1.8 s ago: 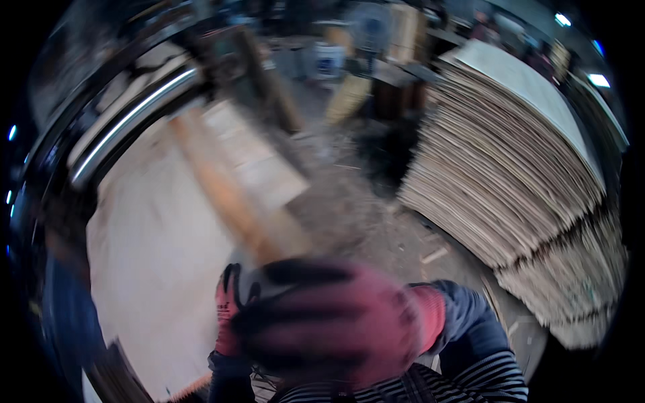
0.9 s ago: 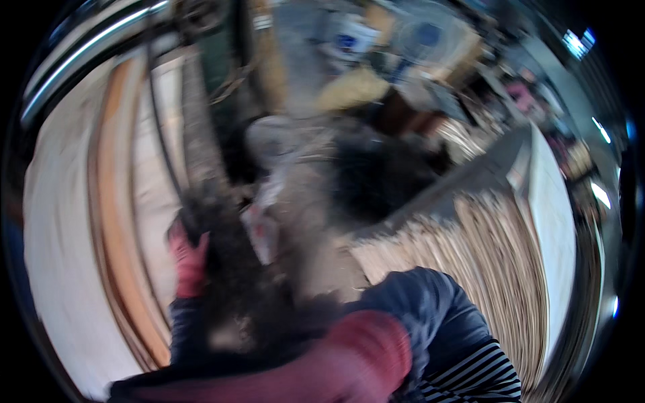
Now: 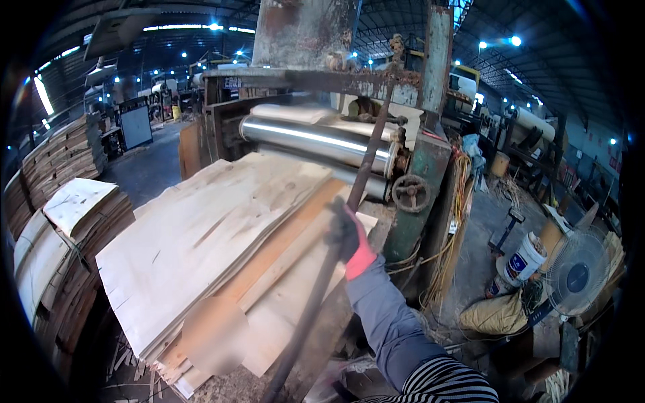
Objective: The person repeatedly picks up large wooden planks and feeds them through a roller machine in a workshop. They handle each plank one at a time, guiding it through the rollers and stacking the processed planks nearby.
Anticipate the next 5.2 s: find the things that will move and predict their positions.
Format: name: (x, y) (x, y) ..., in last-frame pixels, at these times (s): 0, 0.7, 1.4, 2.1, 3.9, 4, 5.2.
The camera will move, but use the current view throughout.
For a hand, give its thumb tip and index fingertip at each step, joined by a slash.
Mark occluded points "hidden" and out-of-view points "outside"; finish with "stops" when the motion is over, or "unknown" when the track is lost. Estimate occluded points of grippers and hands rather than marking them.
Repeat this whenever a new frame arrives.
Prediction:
long dark metal lever rod: (348, 212) (314, 158) (280, 163) (292, 164) hidden hidden hidden
left hand: (280, 396)/(270, 390) (281, 349)/(265, 350) (221, 326)/(208, 329) (251, 346)/(251, 348) outside outside/(121, 398) (67, 226)/(66, 219)
right hand: (345, 202)/(328, 206) (306, 138)/(305, 142) (279, 140)/(279, 144) (287, 141)/(287, 144) (141, 361)/(132, 331) (138, 356)/(130, 324) (88, 267)/(96, 256)

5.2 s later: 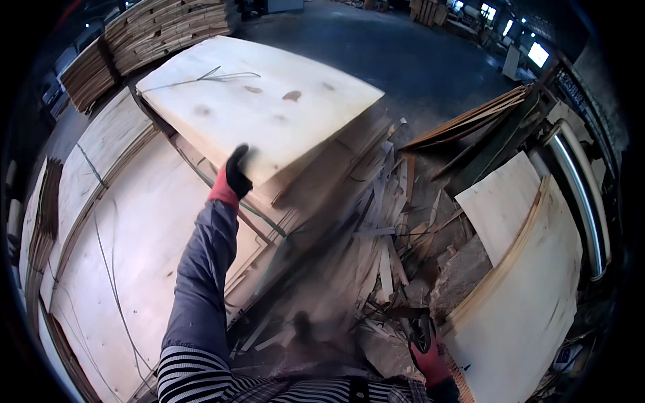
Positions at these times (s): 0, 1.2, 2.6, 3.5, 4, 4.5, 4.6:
pale veneer sheet with brown knots: (260, 104) (242, 199) (520, 340) (519, 315) (526, 309) (535, 315) (542, 324)
left hand: (251, 171)/(248, 149) (164, 340)/(166, 334) (434, 380)/(438, 371) (444, 335)/(459, 313) (477, 319)/(478, 305) (516, 322)/(510, 313) (530, 339)/(525, 327)
right hand: (409, 346)/(429, 322) (369, 244)/(368, 238) outside outside outside/(498, 395) (474, 386)/(500, 370) (465, 393)/(494, 376)

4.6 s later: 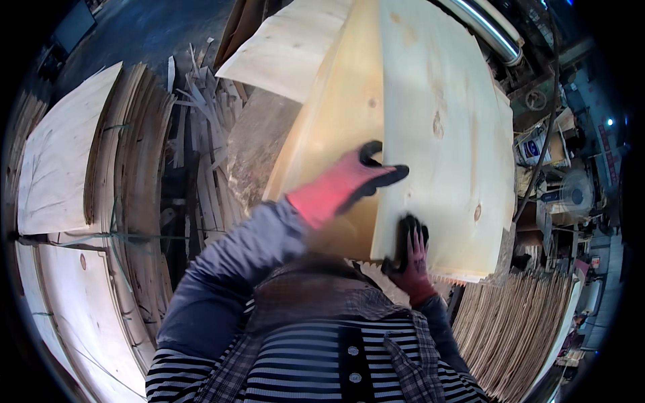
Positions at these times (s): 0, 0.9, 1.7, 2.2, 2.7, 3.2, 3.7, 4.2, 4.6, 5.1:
pale veneer sheet with brown knots: (435, 126) (442, 37) hidden hidden hidden hidden hidden hidden hidden hidden
pale veneer sheet with brown knots: (338, 131) (338, 131) (416, 136) (463, 138) (477, 39) (464, 5) (464, 5) hidden hidden hidden
veneer sheet with wavy grain bands: hidden hidden hidden (370, 187) (370, 187) (370, 187) (437, 131) (439, 55) (455, 44) (489, 28)
pale veneer sheet with small specks: hidden hidden hidden hidden hidden hidden (348, 94) (348, 94) (348, 94) (500, 132)
left hand: (386, 164)/(377, 148) (300, 214)/(286, 182) (300, 164)/(293, 147) (400, 112)/(409, 102) (318, 200)/(304, 166) (312, 185)/(321, 173) (412, 160)/(411, 160) (283, 169)/(277, 144) (292, 190)/(281, 164) (343, 185)/(349, 156)
right hand: (384, 264)/(407, 226) (431, 105)/(442, 87) (379, 268)/(397, 233) (461, 258)/(480, 240) (426, 130)/(437, 107) (397, 190)/(422, 162) (429, 288)/(453, 269) (426, 158)/(441, 129) (408, 94)/(423, 80) (388, 268)/(401, 235)

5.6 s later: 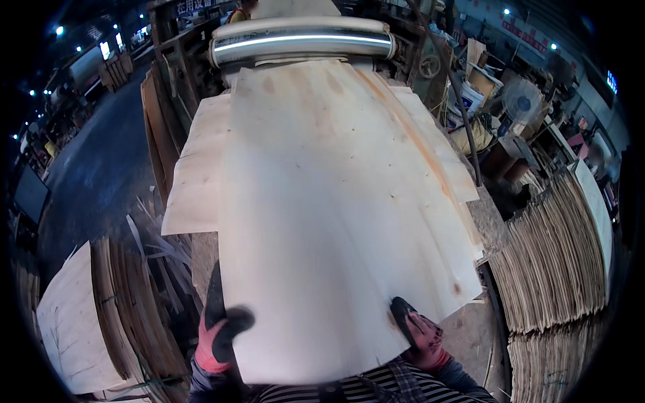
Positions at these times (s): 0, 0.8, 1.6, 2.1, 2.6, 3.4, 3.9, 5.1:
pale veneer sheet with small specks: (333, 186) (319, 102) (286, 75) hidden hidden hidden hidden hidden
veneer sheet with dark knot cluster: hidden (325, 218) (308, 190) (297, 194) (303, 177) (275, 91) (255, 96) hidden
veneer sheet with long brown cracks: hidden hidden hidden hidden hidden (314, 198) (307, 200) (300, 183)
left hand: (243, 319)/(232, 274) (265, 309)/(242, 284) (258, 283)/(254, 268) (252, 275)/(251, 265) (268, 237)/(265, 211) (258, 304)/(237, 286) (252, 284)/(235, 253) (261, 272)/(247, 252)
right hand: (398, 345)/(401, 315) (338, 162)/(335, 144) (354, 323)/(354, 290) (373, 321)/(364, 293) (372, 315)/(372, 286) (317, 199)/(322, 172) (360, 322)/(362, 284) (348, 314)/(340, 282)

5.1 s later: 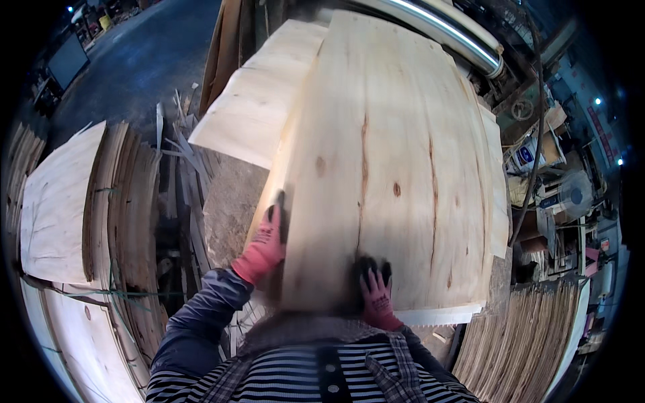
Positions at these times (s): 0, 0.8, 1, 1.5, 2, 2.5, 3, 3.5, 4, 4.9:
veneer sheet with long brown cracks: (388, 166) (373, 115) (393, 92) (387, 52) hidden hidden hidden hidden hidden hidden
veneer sheet with fine grey streaks: hidden hidden (360, 199) (357, 185) (390, 211) (429, 110) (414, 45) (414, 45) hidden hidden
pale veneer sheet with blue mark: hidden hidden hidden hidden hidden (358, 256) (358, 256) (429, 204) (408, 141) (407, 56)
pale veneer sheet with brown streak: hidden hidden hidden hidden hidden hidden hidden (305, 205) (305, 205) (385, 195)
left hand: (293, 234)/(286, 204) (296, 196)/(317, 181) (287, 231)/(291, 209) (275, 260)/(271, 238) (293, 238)/(318, 225) (286, 252)/(281, 231) (283, 250)/(279, 231) (391, 328)/(390, 299) (267, 283)/(249, 254) (250, 249)/(278, 246)
right hand: (352, 309)/(361, 276) (375, 255)/(367, 232) (410, 157)/(404, 132) (364, 273)/(377, 235) (386, 319)/(404, 288) (397, 233)/(410, 198) (370, 212)/(386, 182) (443, 322)/(454, 306) (394, 292)/(401, 267) (376, 296)/(395, 267)

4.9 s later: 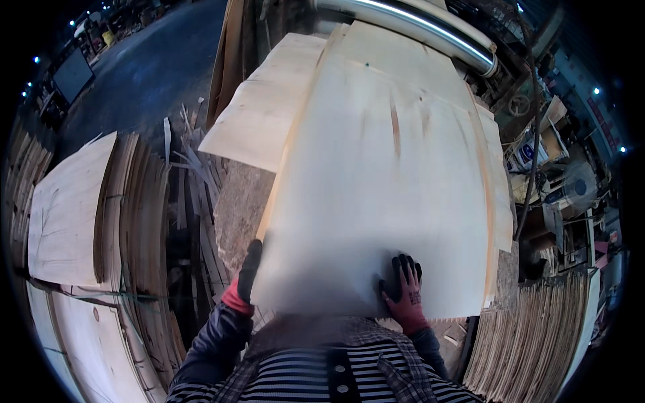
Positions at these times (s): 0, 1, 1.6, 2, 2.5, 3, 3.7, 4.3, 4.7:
pale veneer sheet with brown streak: (378, 176) (408, 150) (423, 54) (403, 54) hidden hidden hidden hidden hidden
pale veneer sheet with tan streaks: hidden hidden (387, 178) (411, 179) (382, 197) (421, 100) (439, 51) hidden hidden
plain pale veneer sheet: hidden hidden hidden (305, 188) (305, 188) (305, 188) (421, 174) (418, 186) (432, 107)
left hand: (258, 244)/(285, 242) (279, 268)/(286, 252) (276, 267)/(279, 256) (356, 289)/(368, 271) (248, 251)/(266, 242) (272, 266)/(249, 241) (305, 255)/(316, 242) (250, 254)/(270, 238) (281, 276)/(258, 248)
right hand: (382, 292)/(400, 262) (367, 270)/(386, 245) (379, 179)/(393, 155) (403, 315)/(420, 290) (376, 334)/(389, 312) (401, 181)/(410, 157) (379, 313)/(387, 286) (394, 334)/(407, 307) (412, 205)/(420, 179)

